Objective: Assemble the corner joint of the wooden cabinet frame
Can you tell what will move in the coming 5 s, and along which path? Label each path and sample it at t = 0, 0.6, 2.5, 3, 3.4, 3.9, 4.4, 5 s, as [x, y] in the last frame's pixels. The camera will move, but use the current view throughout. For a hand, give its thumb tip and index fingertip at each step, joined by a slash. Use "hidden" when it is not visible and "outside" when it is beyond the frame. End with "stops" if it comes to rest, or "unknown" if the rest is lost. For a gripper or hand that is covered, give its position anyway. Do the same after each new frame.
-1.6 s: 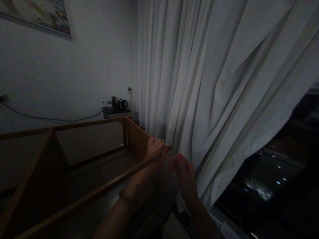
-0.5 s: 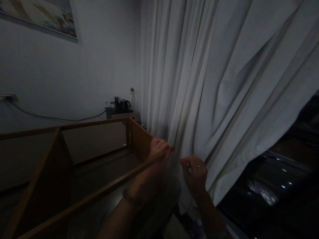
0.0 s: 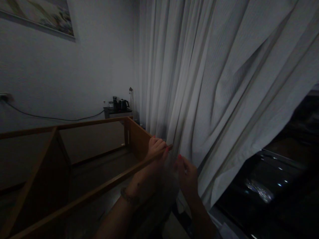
small metal hex key: [174, 156] [189, 166] hidden hidden outside hidden hidden hidden
right hand: [178, 157]/[174, 169] [198, 168]/[192, 181] unknown

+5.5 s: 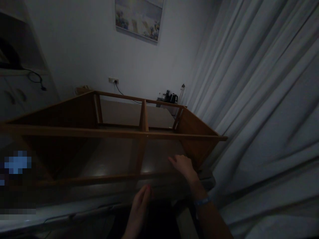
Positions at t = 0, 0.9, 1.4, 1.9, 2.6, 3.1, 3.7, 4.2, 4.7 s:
small dark screw: hidden [161, 164] [166, 167] [167, 162] [205, 170] [204, 167] hidden hidden hidden
left hand: [149, 189]/[150, 188] [193, 177]/[193, 176] [170, 185]/[170, 183] [160, 185]/[159, 182] [123, 170]/[122, 171] [129, 172]/[126, 172] [129, 172]/[126, 174] [126, 174]/[124, 174] unknown
right hand: [170, 157]/[176, 162] [202, 188]/[198, 194] [165, 167]/[169, 165] [167, 162]/[168, 165] [215, 174]/[209, 170] [210, 167]/[204, 165] [209, 169]/[204, 170] [215, 173]/[209, 173] [214, 183]/[208, 183]

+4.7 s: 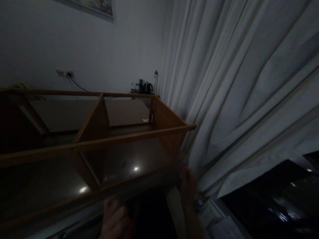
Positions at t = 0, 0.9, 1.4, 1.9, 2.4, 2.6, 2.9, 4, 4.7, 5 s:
right hand: [183, 168]/[180, 169] [177, 170]/[174, 170] [178, 166]/[177, 168] [178, 165]/[177, 168] [177, 168]/[174, 168] [177, 166]/[174, 168] [178, 165]/[174, 167] [173, 164]/[176, 159] [173, 165]/[175, 159] [175, 165]/[177, 157]

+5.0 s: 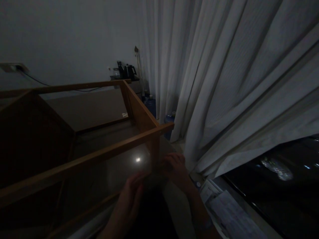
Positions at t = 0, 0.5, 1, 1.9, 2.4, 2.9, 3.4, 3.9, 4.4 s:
small metal hex key: hidden [163, 195] [164, 195] [164, 184] [164, 184] [164, 184] [163, 183] [163, 183] hidden
left hand: [143, 185]/[144, 175] [163, 183]/[156, 176] [160, 197]/[162, 186] unknown
right hand: [161, 169]/[162, 159] [161, 198]/[158, 191] [167, 196]/[166, 186] [169, 180]/[168, 174] [169, 180]/[166, 174] [169, 180]/[168, 174] [169, 180]/[167, 175] [168, 179]/[167, 174] [165, 180]/[162, 175]

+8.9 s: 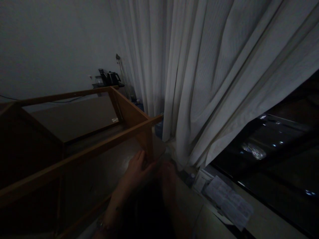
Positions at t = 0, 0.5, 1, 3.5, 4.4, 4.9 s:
right hand: [165, 167]/[163, 163] [162, 173]/[158, 165] [163, 170]/[160, 168] [162, 167]/[160, 167] [160, 171]/[157, 170] [165, 167]/[163, 163]

